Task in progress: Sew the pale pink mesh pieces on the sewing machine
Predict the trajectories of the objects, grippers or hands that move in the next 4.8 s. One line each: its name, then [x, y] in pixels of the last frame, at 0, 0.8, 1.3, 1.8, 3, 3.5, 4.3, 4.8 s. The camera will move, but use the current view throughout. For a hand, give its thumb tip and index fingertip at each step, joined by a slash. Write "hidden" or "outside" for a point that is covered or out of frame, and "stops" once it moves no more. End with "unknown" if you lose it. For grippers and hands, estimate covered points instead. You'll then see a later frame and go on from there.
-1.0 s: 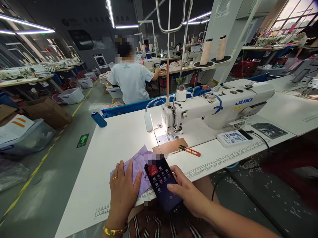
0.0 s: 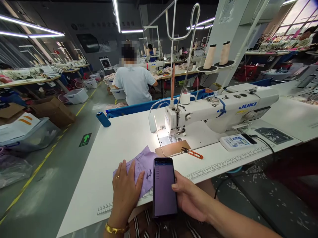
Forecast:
black smartphone: [165, 187] [163, 182] [162, 197] [143, 209] [105, 233] [99, 231] [82, 217] [132, 185]
purple paper ticket with QR codes: [137, 172] [137, 173] [102, 186] [127, 181] [132, 170] stops
left hand: [140, 170]/[133, 161] [138, 170]/[132, 161] [127, 191]/[125, 178] [125, 195]/[127, 182] [123, 194]/[121, 174] [125, 194]/[123, 176] unknown
right hand: [172, 185]/[161, 169] [173, 198]/[159, 167] [163, 178]/[154, 175] [145, 196]/[136, 187] outside/[102, 223] [102, 236]/[100, 225] [82, 217]/[85, 203] [134, 172]/[129, 170]

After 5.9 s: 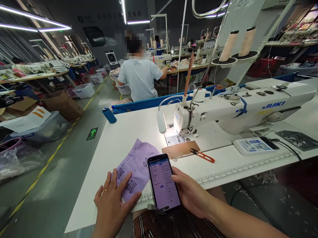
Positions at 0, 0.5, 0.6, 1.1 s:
right hand: [170, 175]/[159, 169] [172, 175]/[162, 168] [173, 175]/[162, 168] [176, 177]/[163, 169]

